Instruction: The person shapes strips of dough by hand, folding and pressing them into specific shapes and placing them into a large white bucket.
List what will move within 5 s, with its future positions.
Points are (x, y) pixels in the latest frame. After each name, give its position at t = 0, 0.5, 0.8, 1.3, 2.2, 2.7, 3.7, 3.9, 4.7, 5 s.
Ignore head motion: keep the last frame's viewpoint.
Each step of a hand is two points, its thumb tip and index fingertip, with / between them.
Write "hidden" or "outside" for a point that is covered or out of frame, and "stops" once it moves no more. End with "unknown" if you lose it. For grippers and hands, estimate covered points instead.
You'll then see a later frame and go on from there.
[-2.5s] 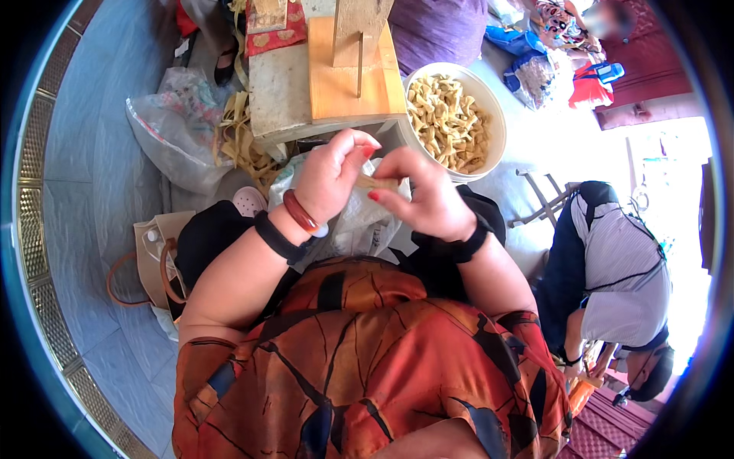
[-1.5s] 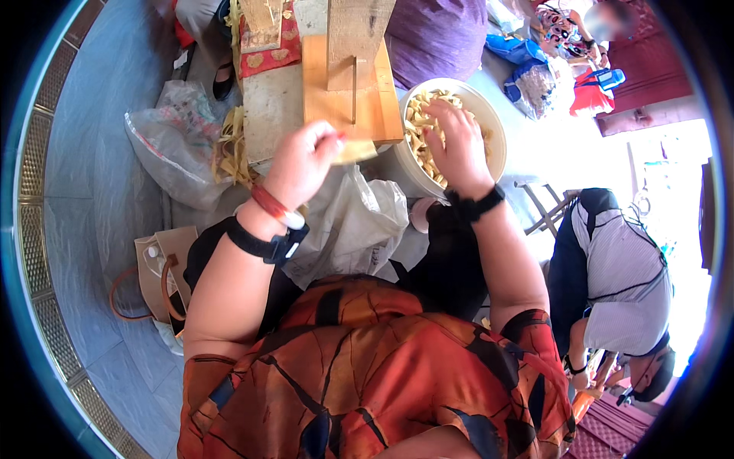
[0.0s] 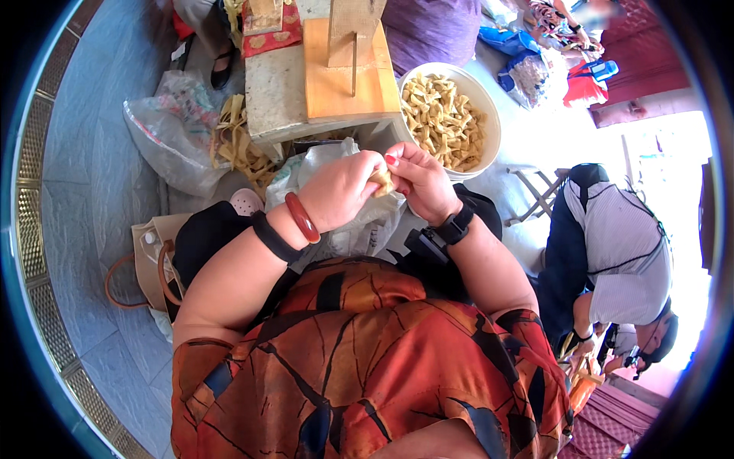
short dough strip: (382, 181) (369, 162) (365, 165) (374, 165) (366, 137) (361, 111) (336, 129) (364, 173) (361, 189) (373, 213)
knotted dough piece: hidden hidden hidden hidden hidden hidden (385, 145) (379, 190) (460, 138) hidden
left hand: (378, 185)/(385, 164) (375, 168)/(375, 158) (371, 162)/(377, 153) (369, 152)/(380, 156) (351, 131)/(347, 134) (342, 91)/(335, 92) (350, 132)/(360, 134) (368, 184)/(382, 156) (367, 199)/(367, 177) (369, 221)/(375, 165)
right hand: (391, 158)/(388, 158) (390, 171)/(383, 148) (397, 168)/(395, 159) (380, 181)/(389, 182) (391, 141)/(391, 132) (382, 101)/(383, 98) (403, 152)/(404, 137) (384, 193)/(383, 181) (478, 147)/(473, 148) (366, 222)/(368, 207)

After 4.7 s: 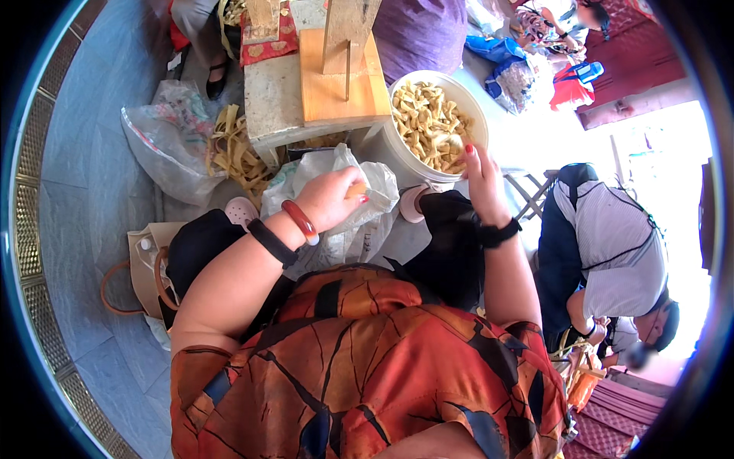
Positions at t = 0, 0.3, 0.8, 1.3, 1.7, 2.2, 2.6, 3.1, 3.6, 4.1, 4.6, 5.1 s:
short dough strip: (357, 189) (368, 212) hidden hidden hidden hidden hidden hidden hidden hidden hidden hidden
long dough strip: hidden hidden hidden hidden hidden hidden (232, 133) (209, 110) (280, 235) (359, 241) (372, 245) (365, 154)
left hand: (362, 199)/(362, 179) (364, 221)/(369, 167) (368, 232)/(367, 218) (331, 194)/(332, 186) (205, 151)/(208, 141) (260, 184)/(254, 170) (250, 151)/(250, 143) (264, 148)/(264, 74) (189, 188)/(187, 158) (374, 250)/(381, 232) (381, 239)/(382, 241) (358, 174)/(372, 151)
right hand: (467, 146)/(463, 148) (362, 220)/(363, 205) (347, 155)/(357, 136) (353, 235)/(345, 217) (355, 231)/(349, 217) (360, 218)/(360, 214) (356, 213)/(357, 212) (300, 197)/(295, 139) (393, 248)/(378, 247) (385, 247)/(382, 242) (402, 244)/(399, 236) (366, 221)/(362, 204)

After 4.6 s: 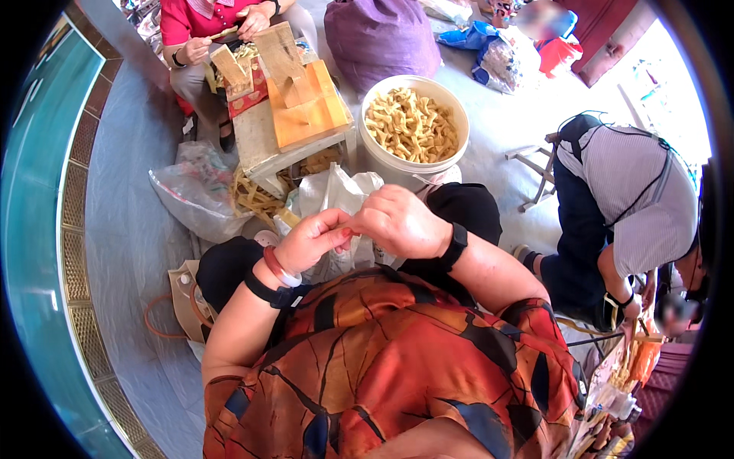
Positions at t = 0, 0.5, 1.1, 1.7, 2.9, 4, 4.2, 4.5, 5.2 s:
long dough strip: (342, 235) (322, 162) (346, 184) (341, 172) (321, 186) (342, 166) (337, 183) (328, 188) (338, 180)
left hand: (350, 229)/(355, 232) (317, 178)/(327, 158) (347, 194)/(348, 177) (340, 181)/(346, 174) (320, 160)/(323, 162) (331, 172)/(329, 172) (332, 189)/(329, 179) (332, 188)/(327, 186) (340, 186)/(343, 174)
right hand: (368, 230)/(360, 222) (338, 217)/(328, 203) (349, 168)/(350, 168) (354, 171)/(352, 165) (332, 194)/(337, 189) (341, 167)/(339, 162) (346, 183)/(344, 174) (351, 184)/(345, 179) (343, 165)/(342, 163)

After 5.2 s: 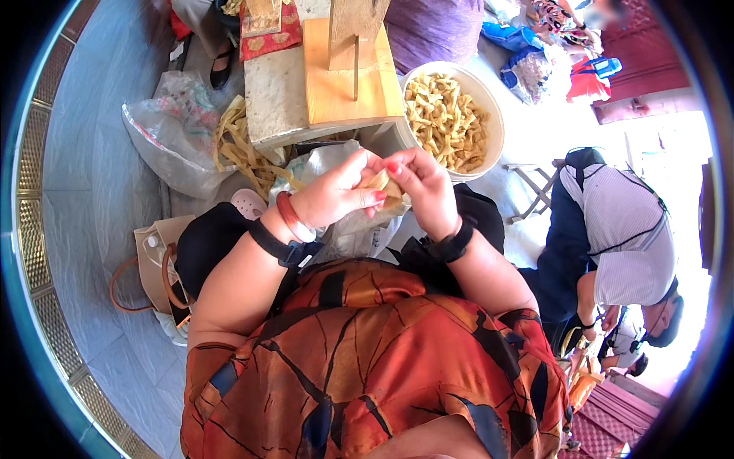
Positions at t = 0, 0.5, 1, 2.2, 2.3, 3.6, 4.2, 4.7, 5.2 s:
long dough strip: (381, 185) (382, 171) (384, 172) (355, 178) (357, 177) (385, 178) (377, 139) (389, 178) (384, 176)
left hand: (384, 195)/(388, 179) (380, 176)/(381, 166) (379, 177)/(384, 171) (351, 145)/(351, 141) (349, 143)/(348, 141) (385, 191)/(384, 179) (363, 159)/(386, 143) (394, 186)/(395, 164) (374, 175)/(377, 160)
right hand: (391, 168)/(388, 164) (397, 178)/(393, 160) (388, 179)/(389, 179) (388, 194)/(398, 190) (391, 193)/(400, 188) (431, 183)/(423, 177) (391, 208)/(386, 203) (400, 163)/(396, 159) (388, 191)/(385, 161)

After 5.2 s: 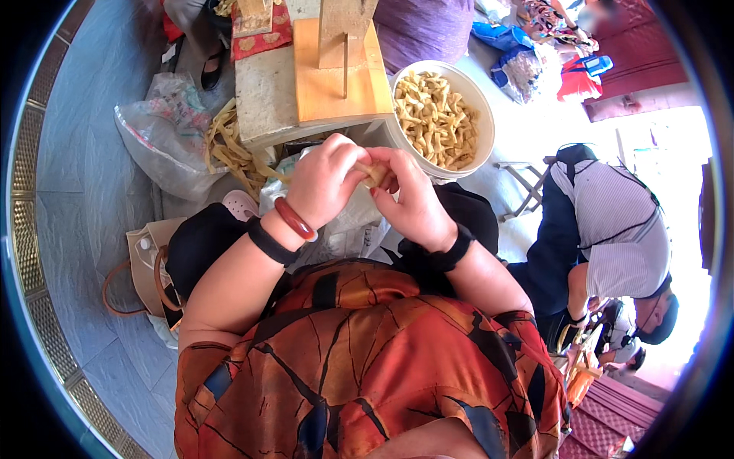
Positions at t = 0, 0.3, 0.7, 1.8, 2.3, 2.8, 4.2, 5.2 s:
long dough strip: (373, 173) (370, 166) (375, 163) (345, 132) (312, 92) (307, 160) (343, 189) (345, 173)
left hand: (363, 173)/(365, 157) (370, 171)/(375, 171) (368, 166)/(372, 158) (326, 129)/(320, 141) (301, 84)/(290, 93) outside (352, 189)/(365, 188) (348, 150)/(353, 141)
right hand: (377, 188)/(374, 158) (391, 173)/(388, 162) (379, 177)/(377, 177) (383, 136)/(385, 130) (419, 89)/(418, 79) (349, 228)/(336, 234) (363, 176)/(355, 170) (363, 158)/(364, 151)

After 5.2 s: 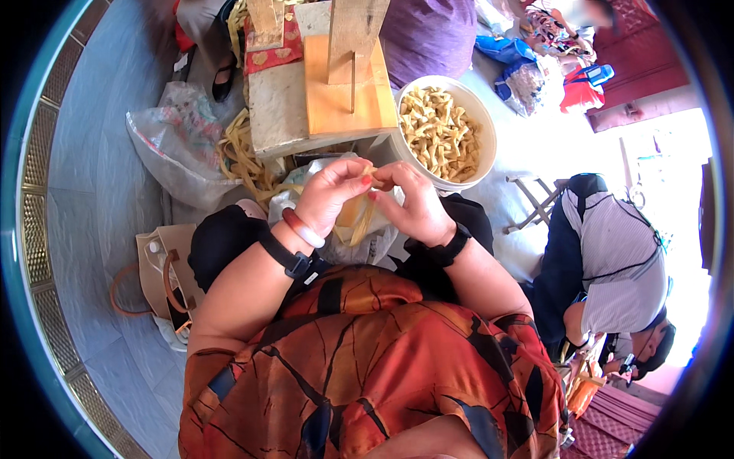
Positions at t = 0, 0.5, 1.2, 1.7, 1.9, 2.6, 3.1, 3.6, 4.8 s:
long dough strip: (361, 201) (356, 191) (349, 194) (353, 144) (351, 89) (387, 181) (377, 199) (393, 198) (364, 168)
left hand: (365, 178)/(369, 169) (336, 144)/(339, 145) (342, 154)/(343, 139) (342, 137)/(336, 149) (338, 81)/(333, 91) (382, 179)/(383, 197) (371, 199)/(379, 194) (385, 199)/(389, 187) (342, 135)/(348, 137)
right hand: (379, 187)/(380, 181) (381, 203)/(386, 211) (367, 178)/(359, 170) (388, 143)/(386, 135) (381, 95)/(379, 91) (422, 171)/(414, 164) (384, 204)/(381, 194) (396, 176)/(388, 173) (393, 177)/(392, 190)

